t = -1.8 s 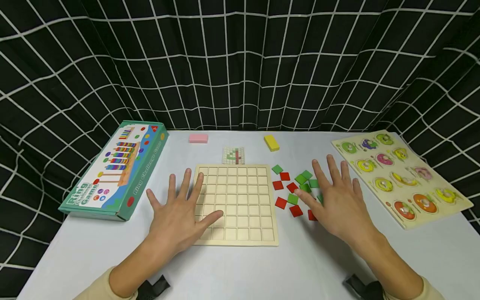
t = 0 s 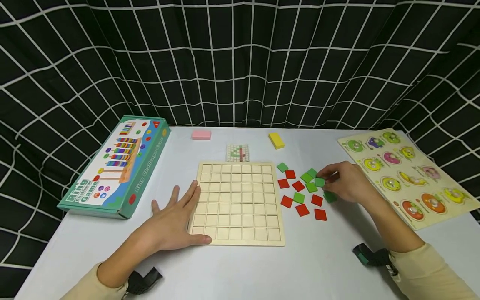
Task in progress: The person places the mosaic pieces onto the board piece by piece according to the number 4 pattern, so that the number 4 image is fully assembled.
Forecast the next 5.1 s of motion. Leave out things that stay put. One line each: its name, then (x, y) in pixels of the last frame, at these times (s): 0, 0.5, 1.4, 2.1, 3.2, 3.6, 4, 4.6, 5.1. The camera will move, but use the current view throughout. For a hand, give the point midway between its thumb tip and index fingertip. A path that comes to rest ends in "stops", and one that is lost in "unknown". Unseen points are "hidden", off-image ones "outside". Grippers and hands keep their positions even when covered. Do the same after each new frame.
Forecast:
green square mosaic tile: (319, 182) (314, 178) (278, 169) (254, 167) (247, 169) stops
right hand: (325, 182) (318, 178) (284, 170) (261, 168) (254, 169) (268, 159) (285, 163) stops

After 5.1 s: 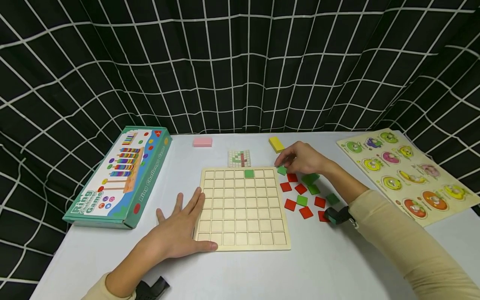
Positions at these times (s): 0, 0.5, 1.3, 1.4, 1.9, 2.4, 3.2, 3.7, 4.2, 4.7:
green square mosaic tile: (282, 170) (283, 168) (274, 168) (270, 169) (257, 173) (245, 177) (240, 181) stops
right hand: (287, 169) (288, 169) (279, 169) (275, 170) (262, 175) (251, 179) (247, 183) (247, 184) (247, 183) (261, 181)

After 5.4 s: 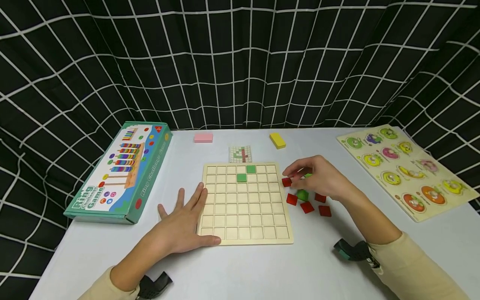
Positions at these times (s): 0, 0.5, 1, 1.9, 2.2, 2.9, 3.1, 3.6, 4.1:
bright green square mosaic tile: (302, 195) (302, 195) (303, 195) (303, 193) (303, 193) (302, 192) (303, 191) (300, 189) (281, 185)
right hand: (292, 182) (305, 192) (310, 196) (310, 194) (309, 193) (309, 194) (308, 193) (303, 191) (287, 185)

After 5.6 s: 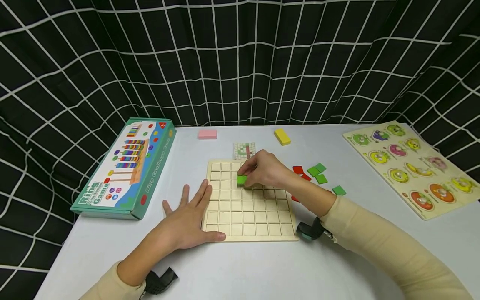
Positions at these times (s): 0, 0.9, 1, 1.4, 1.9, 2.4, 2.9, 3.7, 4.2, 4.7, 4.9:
right hand: (247, 182) (243, 186) (243, 185) (243, 185) (251, 180) (284, 177) (312, 170) (325, 173) (324, 181) stops

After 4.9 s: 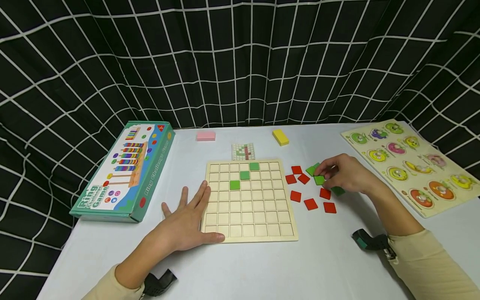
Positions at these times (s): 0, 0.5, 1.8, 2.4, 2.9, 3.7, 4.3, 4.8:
bright green square mosaic tile: (319, 180) (319, 177) (280, 181) (255, 185) (240, 189) (227, 193) (223, 194) (223, 195)
right hand: (322, 181) (322, 178) (286, 182) (261, 186) (246, 191) (233, 195) (229, 198) (228, 198)

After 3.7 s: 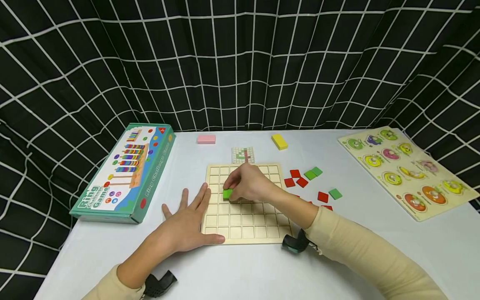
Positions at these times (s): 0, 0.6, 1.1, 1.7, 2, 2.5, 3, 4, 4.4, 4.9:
right hand: (233, 197) (229, 199) (229, 200) (229, 200) (234, 195) (254, 185) (283, 177) (315, 167) (319, 170) (320, 172)

